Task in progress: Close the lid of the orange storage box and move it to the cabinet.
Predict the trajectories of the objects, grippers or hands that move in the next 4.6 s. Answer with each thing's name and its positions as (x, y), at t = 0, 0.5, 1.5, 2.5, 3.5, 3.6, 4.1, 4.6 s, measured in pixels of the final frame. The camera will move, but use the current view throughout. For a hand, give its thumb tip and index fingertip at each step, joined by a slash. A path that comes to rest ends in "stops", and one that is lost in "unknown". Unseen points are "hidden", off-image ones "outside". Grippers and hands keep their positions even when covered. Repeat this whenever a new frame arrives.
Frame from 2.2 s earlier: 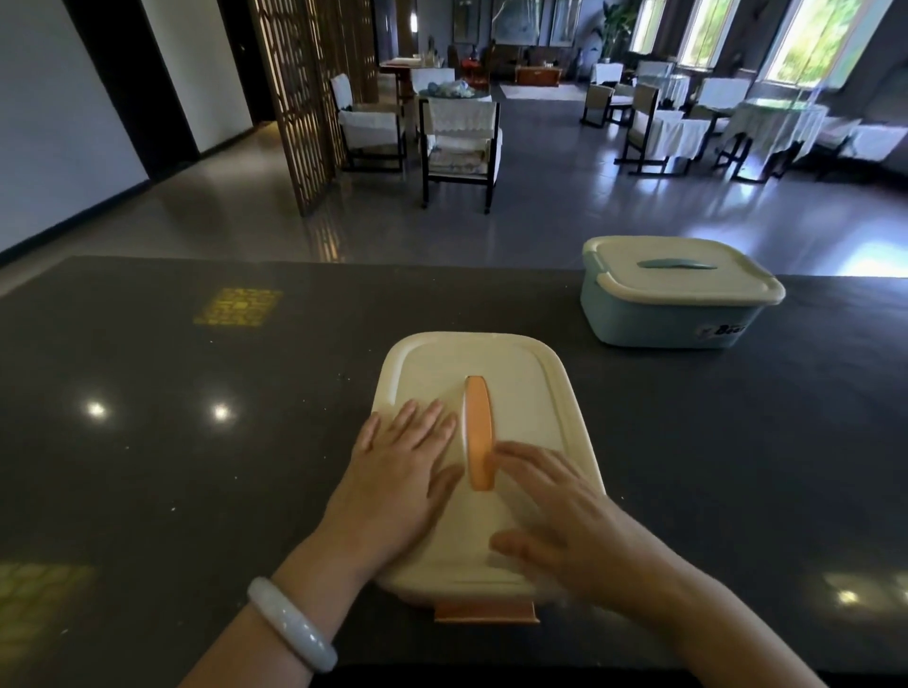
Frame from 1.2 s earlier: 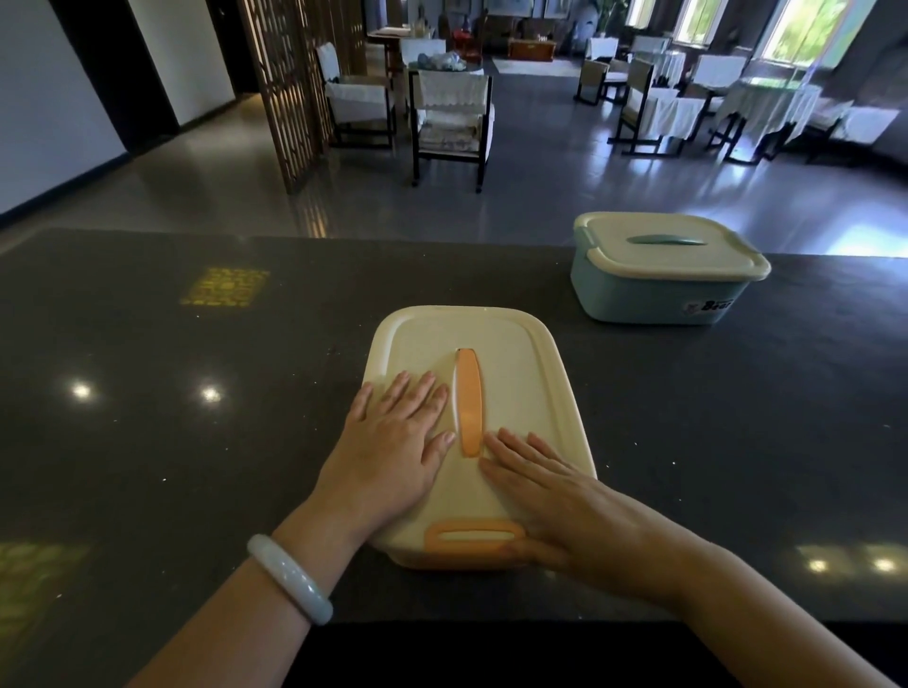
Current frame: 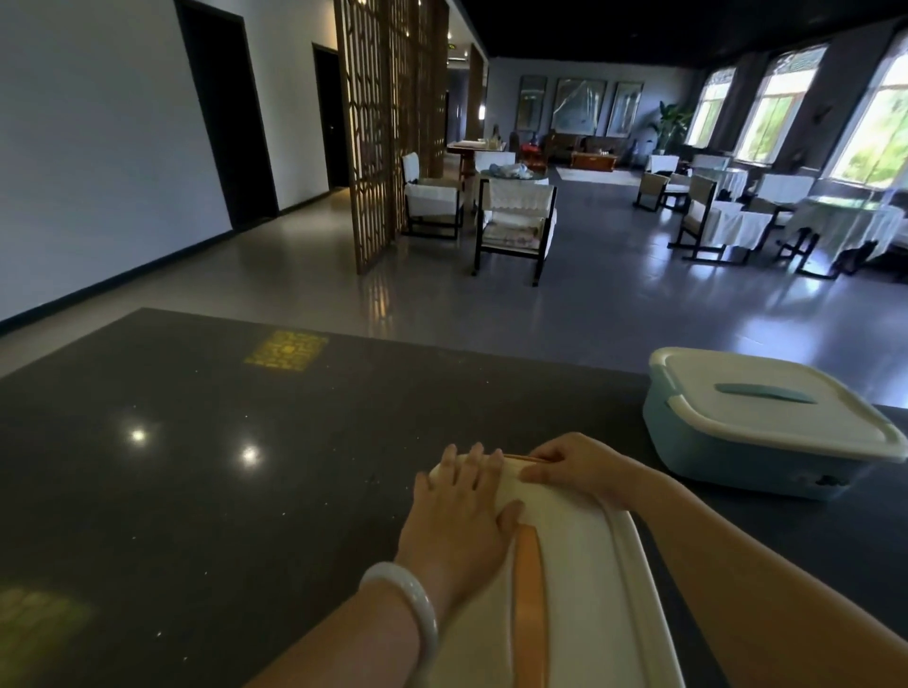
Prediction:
orange storage box with white lid: (536, 589) (537, 596) (534, 622) (543, 666) outside outside outside hidden
left hand: (520, 499)/(499, 447) (518, 496)/(485, 442) (519, 498)/(484, 442) (440, 587)/(442, 523) (395, 609)/(381, 648) (416, 617)/(401, 656) outside outside
right hand: (518, 471)/(517, 470) (529, 474)/(519, 459) (533, 471)/(529, 467) (703, 614)/(698, 591) outside outside outside unknown

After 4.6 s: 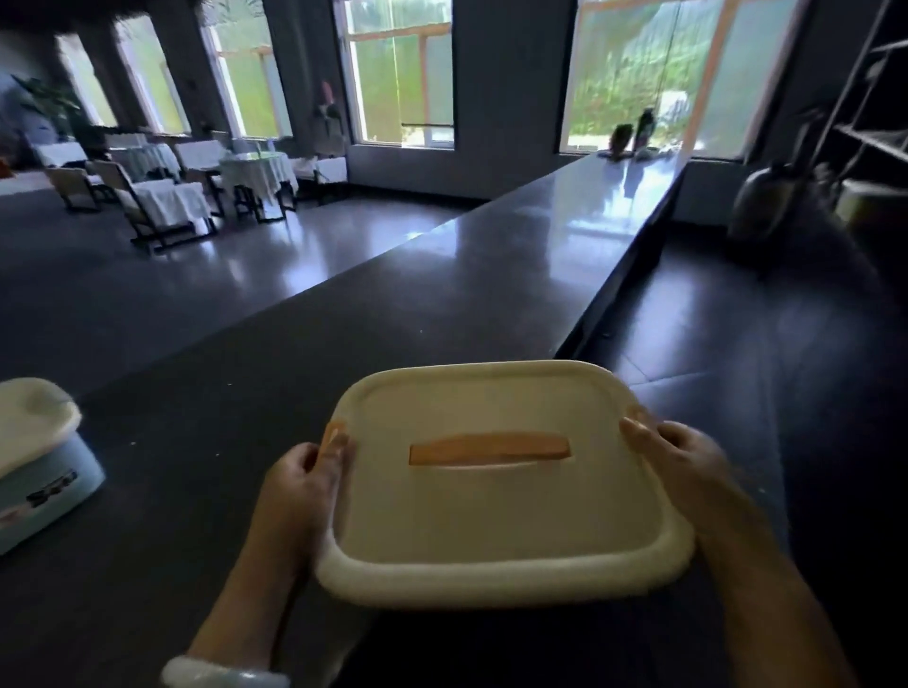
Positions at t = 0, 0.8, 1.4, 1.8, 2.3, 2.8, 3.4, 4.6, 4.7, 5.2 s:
orange storage box with white lid: (499, 479) (688, 310) (753, 253) (757, 220) (784, 208) (807, 214) (843, 214) (879, 219) stops
left hand: (344, 425)/(345, 476) (617, 266)/(606, 291) (699, 220)/(685, 242) (719, 191)/(707, 201) (747, 188)/(737, 197) (778, 195)/(767, 201) (837, 190)/(820, 203) (859, 201)/(857, 212) stops
right hand: (621, 423)/(623, 453) (779, 299)/(771, 322) (823, 244)/(822, 262) (816, 221)/(813, 236) (836, 203)/(834, 214) (857, 212)/(854, 221) (887, 213)/(901, 228) outside stops

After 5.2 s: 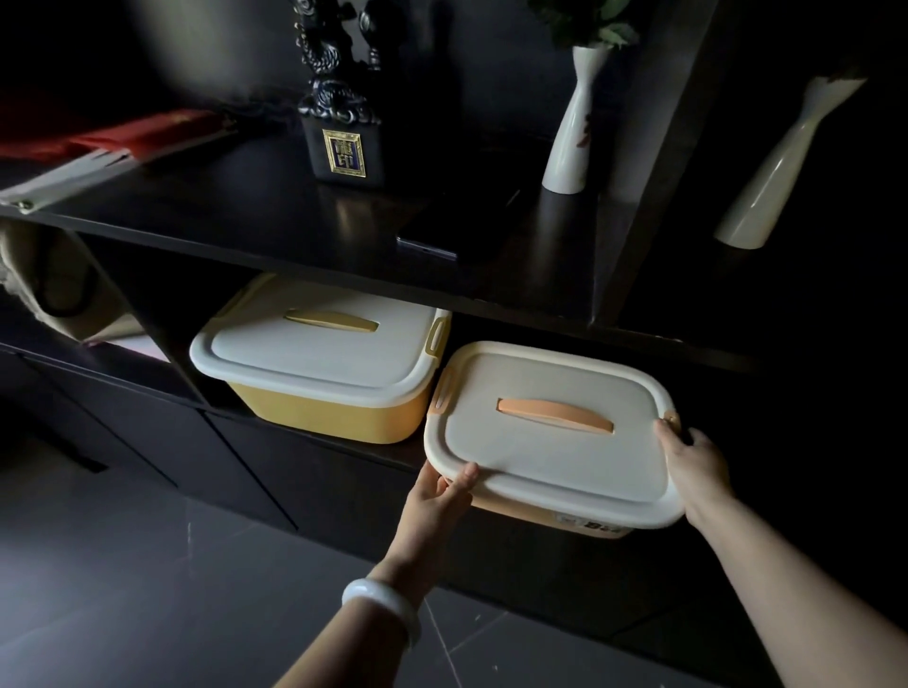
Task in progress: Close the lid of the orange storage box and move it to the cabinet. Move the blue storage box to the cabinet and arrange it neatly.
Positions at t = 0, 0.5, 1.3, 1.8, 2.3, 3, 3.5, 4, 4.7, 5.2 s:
orange storage box with white lid: (552, 438) (550, 431) (544, 421) (543, 421) (543, 419) (543, 419) (541, 422) (554, 431) hidden hidden
left hand: (479, 470)/(471, 449) (479, 460)/(468, 433) (467, 435)/(467, 425) (467, 434)/(462, 416) (489, 443)/(466, 420) (481, 440)/(464, 419) (490, 443)/(476, 442) (735, 600)/(728, 536) unknown
right hand: (658, 420)/(675, 430) (655, 438)/(672, 445) (651, 430)/(663, 439) (650, 429)/(658, 439) (649, 428)/(657, 438) (646, 428)/(655, 437) (646, 435)/(652, 446) (807, 609)/(803, 553) unknown

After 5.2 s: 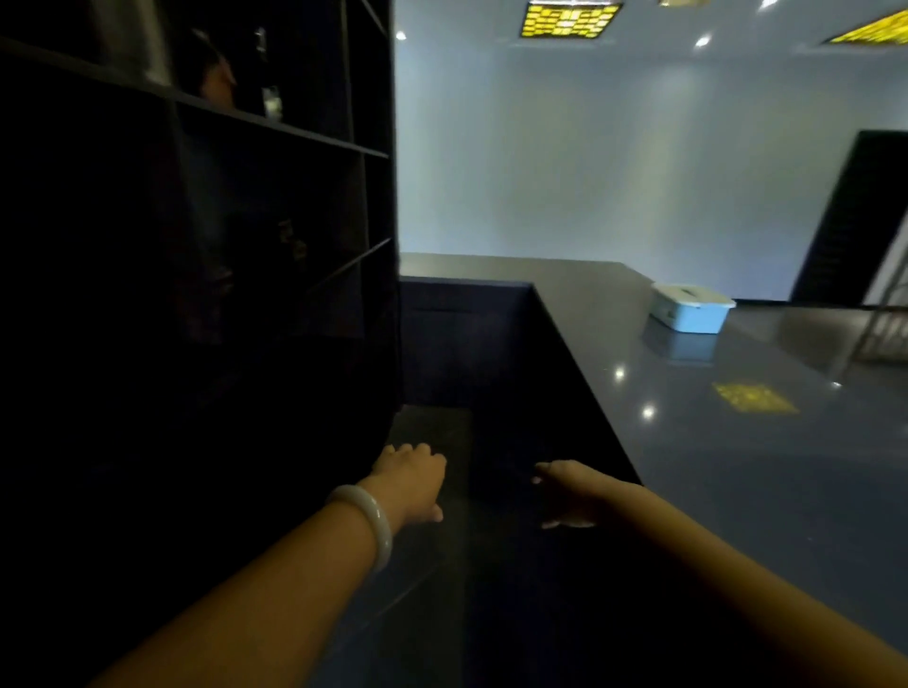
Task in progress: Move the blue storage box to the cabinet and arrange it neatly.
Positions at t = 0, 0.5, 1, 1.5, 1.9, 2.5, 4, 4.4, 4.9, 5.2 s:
blue storage box with white lid: (690, 306) (690, 306) (690, 306) (690, 306) (690, 306) (684, 305) (637, 356) (613, 397) (597, 524) (561, 666)
left hand: (443, 509)/(435, 464) (522, 371)/(522, 350) (528, 318)/(533, 305) (571, 300)/(581, 290) (611, 290)/(620, 283) (667, 281)/(669, 278) (647, 316)/(644, 327) (649, 352)/(641, 363) (711, 473)/(694, 480) (754, 643)/(728, 628)
right hand: (528, 503)/(536, 479) (589, 384)/(589, 366) (576, 332)/(583, 321) (616, 315)/(628, 312) (654, 302)/(666, 307) (708, 300)/(725, 307) (643, 349)/(633, 356) (596, 377)/(584, 384) (530, 480)/(519, 488) (454, 612)/(449, 599)

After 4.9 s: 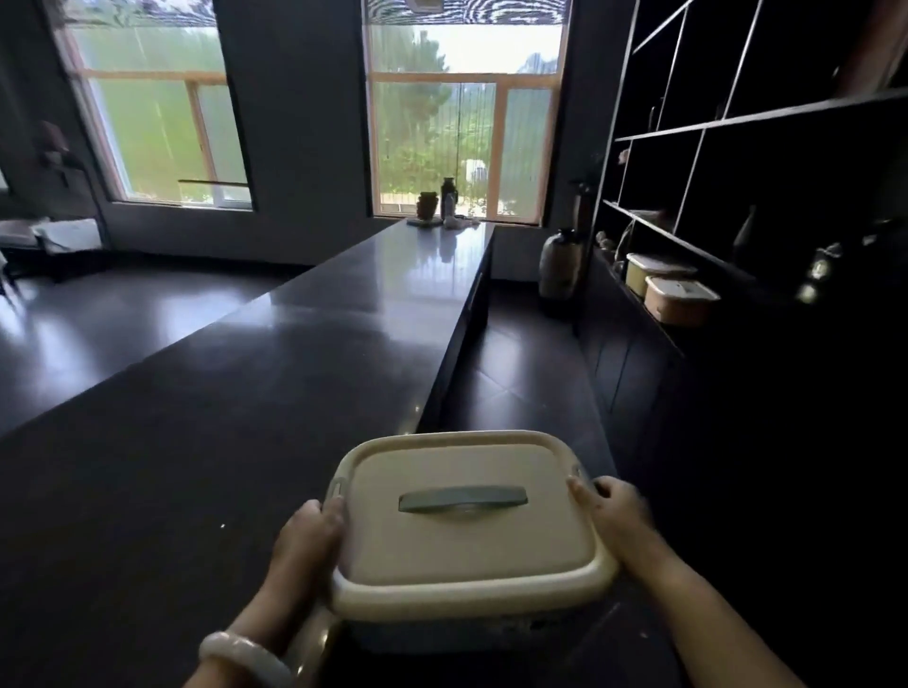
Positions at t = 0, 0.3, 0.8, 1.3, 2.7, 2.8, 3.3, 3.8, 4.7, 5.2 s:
blue storage box with white lid: (468, 535) (530, 458) (564, 365) (583, 321) (707, 344) (708, 343) (707, 335) stops
left hand: (334, 492)/(333, 526) (440, 398)/(435, 421) (502, 326)/(499, 340) (542, 285)/(537, 295) (695, 304)/(688, 310) (690, 305)/(684, 309) (672, 307)/(683, 304) (680, 309)/(688, 305) (677, 302)/(686, 308) (676, 302)/(685, 308)
right hand: (568, 480)/(575, 504) (613, 431)/(617, 452) (622, 340)/(624, 350) (627, 311)/(629, 316) (741, 340)/(750, 354) (740, 341)/(753, 355) (739, 337)/(746, 350) stops

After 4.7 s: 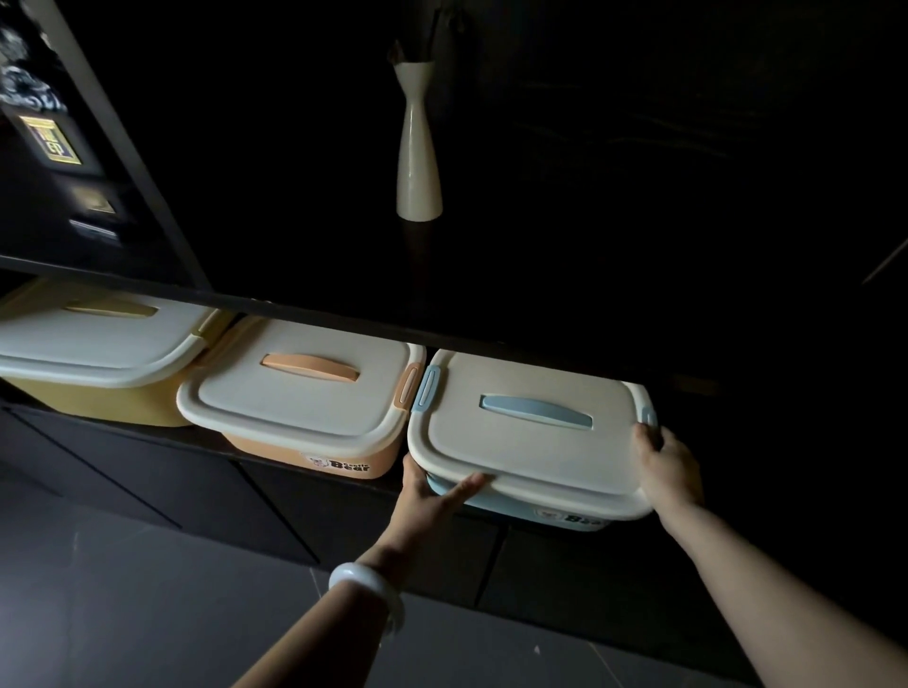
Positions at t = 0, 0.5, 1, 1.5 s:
left hand: (489, 482)/(442, 435) (489, 486)/(443, 439) (493, 485)/(442, 436) (464, 496)/(436, 463)
right hand: (640, 426)/(644, 435) (639, 426)/(647, 436) (641, 422)/(659, 436) (651, 457)/(669, 469)

